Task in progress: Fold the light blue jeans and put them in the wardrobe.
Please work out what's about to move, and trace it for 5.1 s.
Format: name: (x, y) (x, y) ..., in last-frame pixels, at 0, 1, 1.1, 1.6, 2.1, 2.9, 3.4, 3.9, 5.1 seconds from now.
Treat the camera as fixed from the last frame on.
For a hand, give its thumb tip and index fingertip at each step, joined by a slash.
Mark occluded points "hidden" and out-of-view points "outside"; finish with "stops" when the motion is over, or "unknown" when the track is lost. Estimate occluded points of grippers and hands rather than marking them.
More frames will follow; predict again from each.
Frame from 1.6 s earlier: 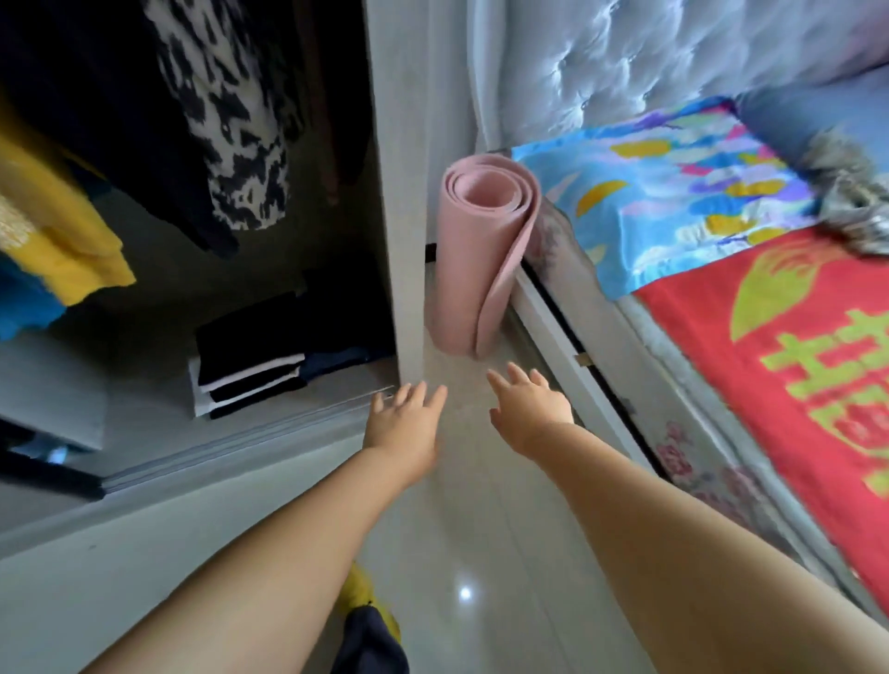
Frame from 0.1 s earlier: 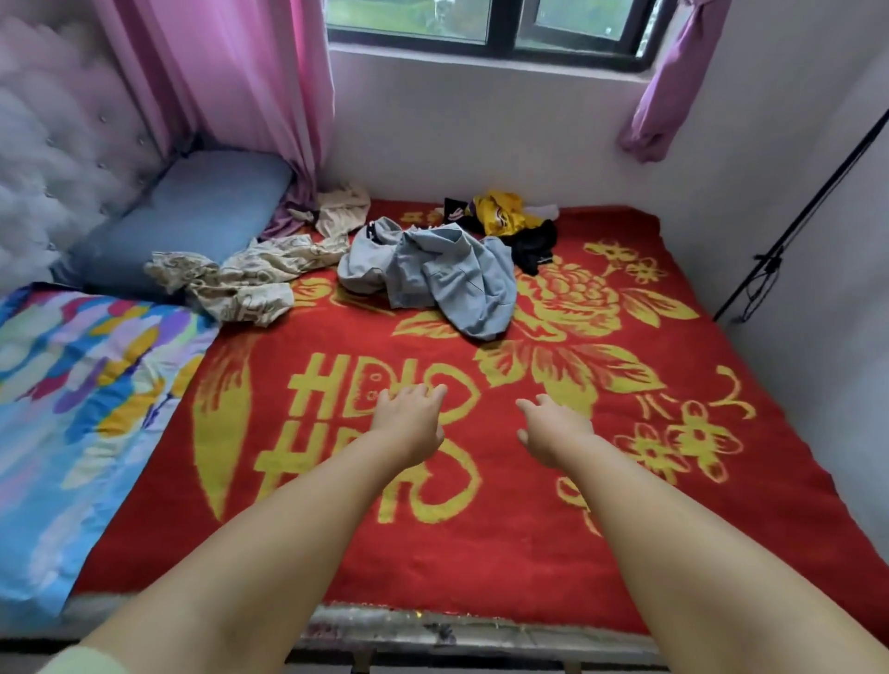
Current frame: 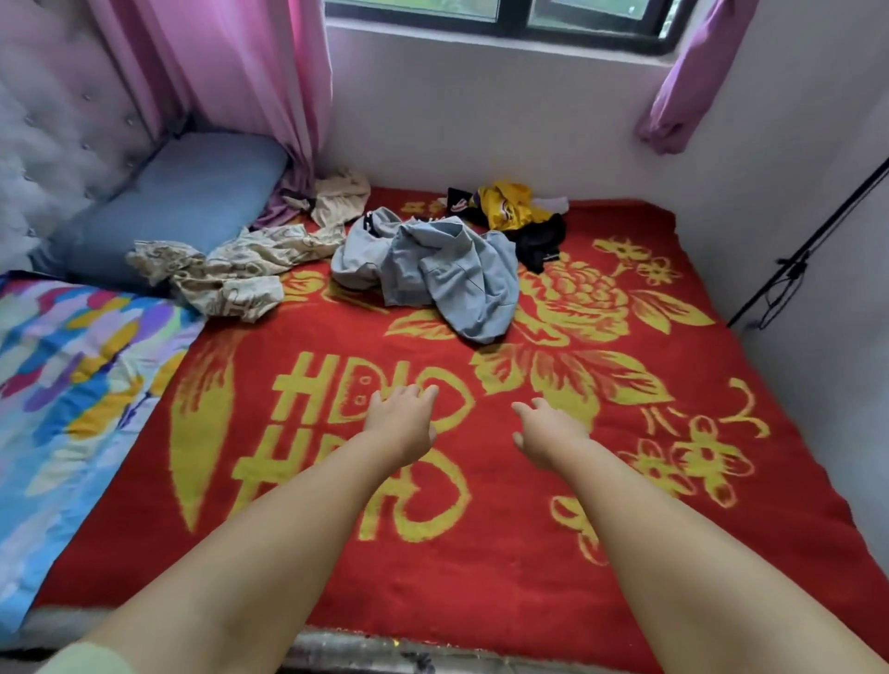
light blue denim garment: (451, 275) (451, 275) (458, 270) (471, 308) (496, 327) (535, 312) (472, 390) (483, 365) (527, 210)
left hand: (431, 420)/(433, 383) (454, 388)/(448, 375) (453, 390)/(447, 376) (441, 391)/(439, 381) (475, 393)/(474, 396) (470, 411)/(484, 411) (440, 425)/(440, 435) (494, 413)/(505, 407) (511, 114)/(491, 129)
right hand: (514, 429)/(515, 403) (489, 341)/(478, 318) (488, 334)/(481, 326) (492, 408)/(493, 410) (496, 460)/(494, 469) (545, 423)/(544, 422) (540, 427)/(529, 429) (516, 373)/(527, 386) (589, 182)/(571, 180)

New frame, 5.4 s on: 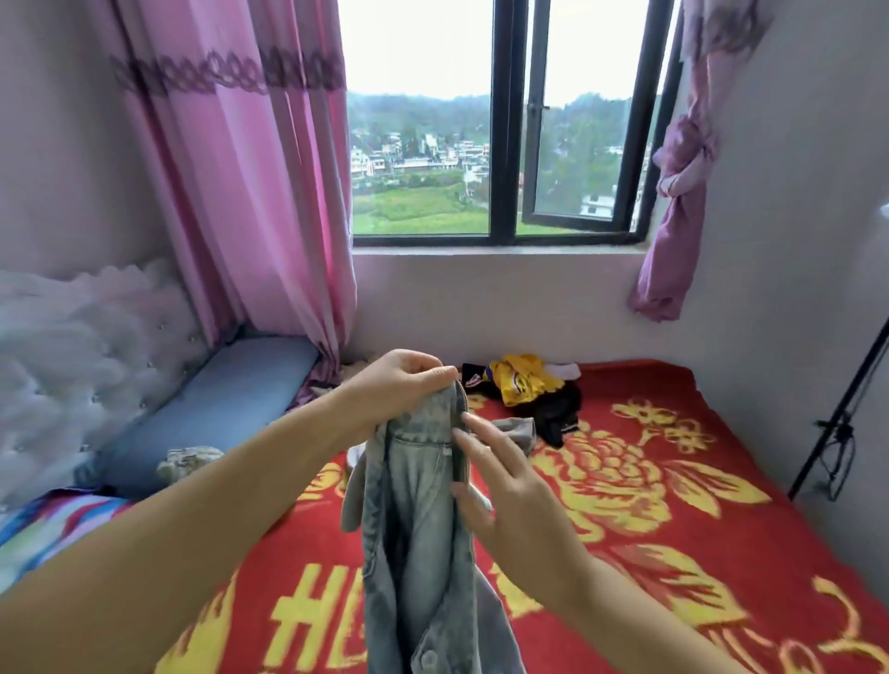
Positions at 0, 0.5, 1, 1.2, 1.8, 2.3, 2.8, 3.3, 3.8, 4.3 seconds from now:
light blue denim garment: (424, 542) (462, 540) (482, 525) (500, 520) (445, 461) (416, 469) (431, 512) (478, 440) (479, 504) (468, 364)
left hand: (461, 369)/(443, 402) (418, 421)/(417, 391) (362, 409)/(364, 406) (377, 404)/(399, 409) (361, 302)/(350, 319) (316, 288)/(312, 302) (404, 318)/(412, 329) (424, 293)/(392, 146) (415, 376)/(416, 366) (388, 257)/(397, 265)
right hand: (452, 479)/(455, 418) (548, 416)/(510, 398) (601, 391)/(586, 388) (603, 401)/(564, 406) (573, 305)/(579, 305) (534, 331)/(520, 317) (404, 311)/(407, 335) (464, 313)/(443, 299) (534, 451)/(547, 448) (533, 297)/(518, 297)

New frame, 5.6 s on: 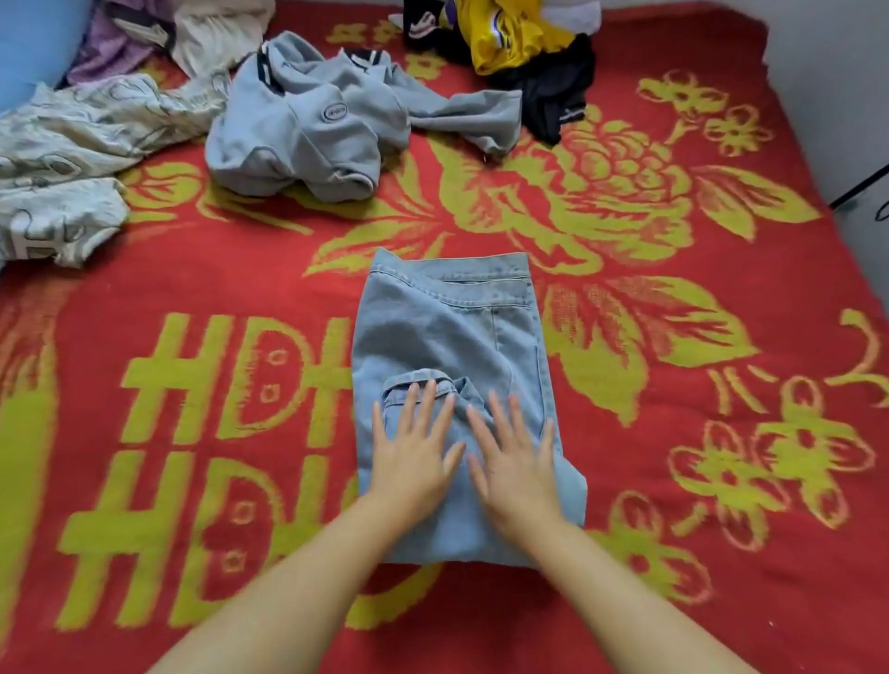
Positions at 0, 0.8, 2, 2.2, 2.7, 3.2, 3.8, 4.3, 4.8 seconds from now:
light blue denim garment: (458, 396) (456, 403) (446, 409) (450, 408) (443, 412) (426, 405) outside hidden hidden
left hand: (459, 436)/(443, 386) (400, 530)/(419, 502) (421, 383)/(406, 357) (389, 386)/(370, 359) (415, 515)/(415, 440) (376, 433)/(401, 390) outside unknown
right hand: (473, 449)/(474, 412) (526, 553)/(491, 491) (512, 380)/(520, 352) (519, 379)/(527, 347) (470, 540)/(446, 461) (491, 428)/(452, 388) outside unknown

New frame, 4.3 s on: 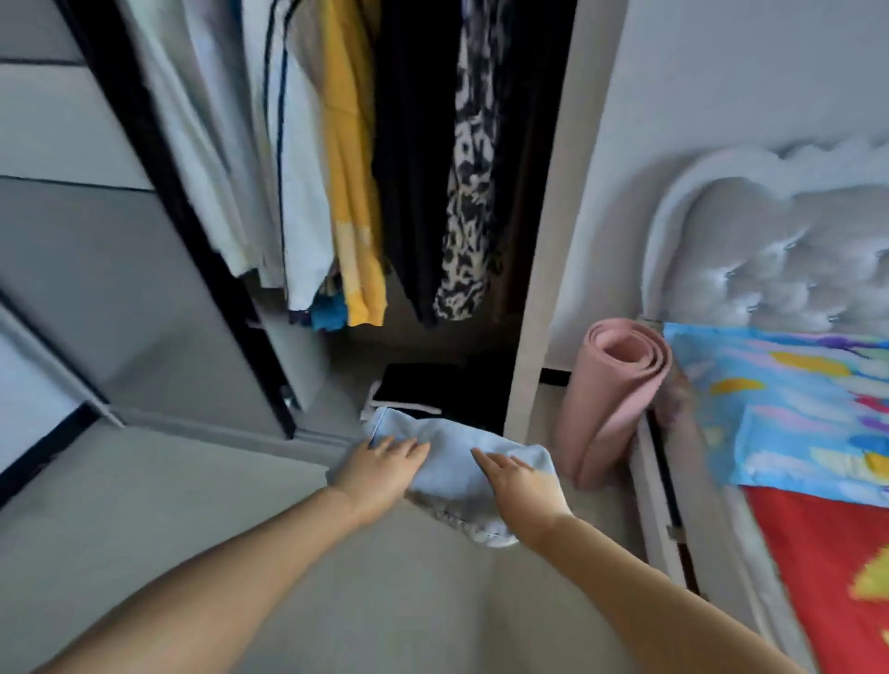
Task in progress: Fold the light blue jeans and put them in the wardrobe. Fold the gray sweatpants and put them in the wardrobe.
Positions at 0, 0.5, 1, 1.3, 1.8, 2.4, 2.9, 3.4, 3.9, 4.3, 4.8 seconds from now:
light blue denim garment: (451, 472) (328, 417) (253, 375) (273, 380) (332, 348) (336, 394) (325, 385) (325, 385) hidden hidden hidden
left hand: (404, 466)/(424, 431) (278, 420)/(300, 392) (228, 381)/(251, 367) (260, 382)/(287, 366) (313, 339)/(326, 327) (318, 415)/(327, 411) (312, 414)/(332, 401) (290, 390)/(312, 390) (303, 380)/(334, 388) (382, 506)/(427, 520) outside
right hand: (499, 501)/(476, 440) (363, 413)/(350, 386) (288, 382)/(284, 363) (304, 398)/(308, 374) (352, 344)/(345, 329) (351, 420)/(348, 400) (339, 429)/(346, 409) (307, 419)/(328, 412) (299, 460)/(339, 454) outside outside

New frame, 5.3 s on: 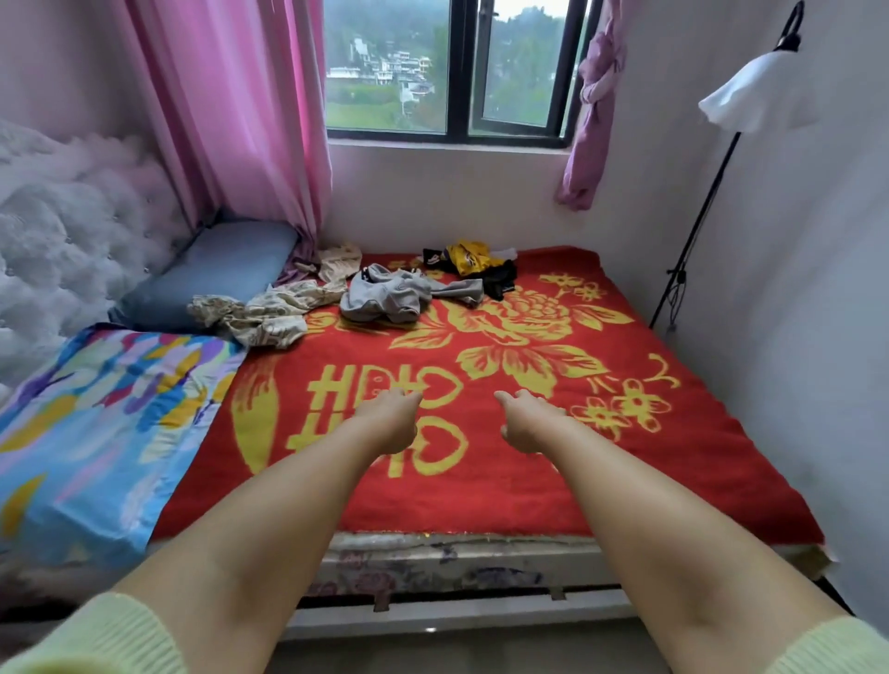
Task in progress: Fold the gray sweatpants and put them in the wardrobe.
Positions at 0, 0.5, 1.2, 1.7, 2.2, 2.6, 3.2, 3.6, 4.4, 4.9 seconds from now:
gray sweatpants: (392, 295) (392, 295) (392, 295) (392, 295) (391, 300) (414, 353) (438, 335) (476, 287) (473, 288) (497, 270)
left hand: (407, 421)/(418, 393) (403, 359)/(406, 343) (408, 322)/(410, 313) (396, 321)/(402, 300) (390, 321)/(390, 324) (432, 397)/(431, 402) (454, 339)/(464, 337) (450, 257)/(467, 216) (457, 188)/(459, 178) (456, 267)/(449, 270)
right hand: (509, 422)/(499, 391) (486, 356)/(479, 344) (446, 331)/(441, 325) (431, 366)/(434, 353) (433, 368)/(434, 356) (455, 362)/(453, 364) (466, 300)/(451, 296) (496, 246)/(479, 249) (490, 251)/(489, 253) (544, 151)/(547, 153)

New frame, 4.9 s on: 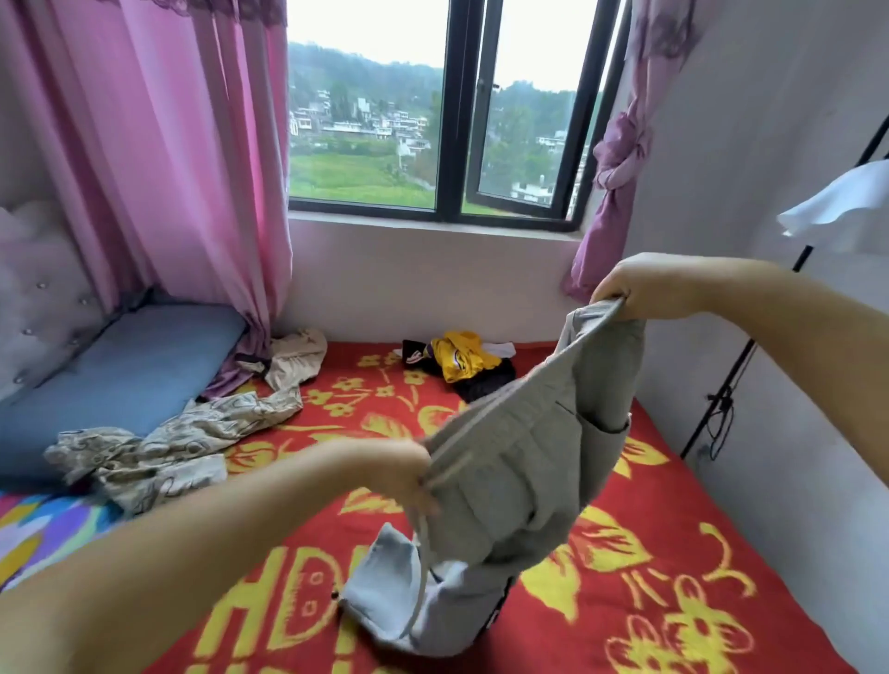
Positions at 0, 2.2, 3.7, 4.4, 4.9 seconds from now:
gray sweatpants: (507, 479) (277, 530) (384, 650) (372, 636) (327, 626)
left hand: (435, 510)/(423, 501) (478, 480)/(501, 474) outside outside/(251, 660) outside/(165, 671)
right hand: (601, 317)/(612, 327) (516, 633)/(497, 631) (569, 588)/(591, 567) outside outside

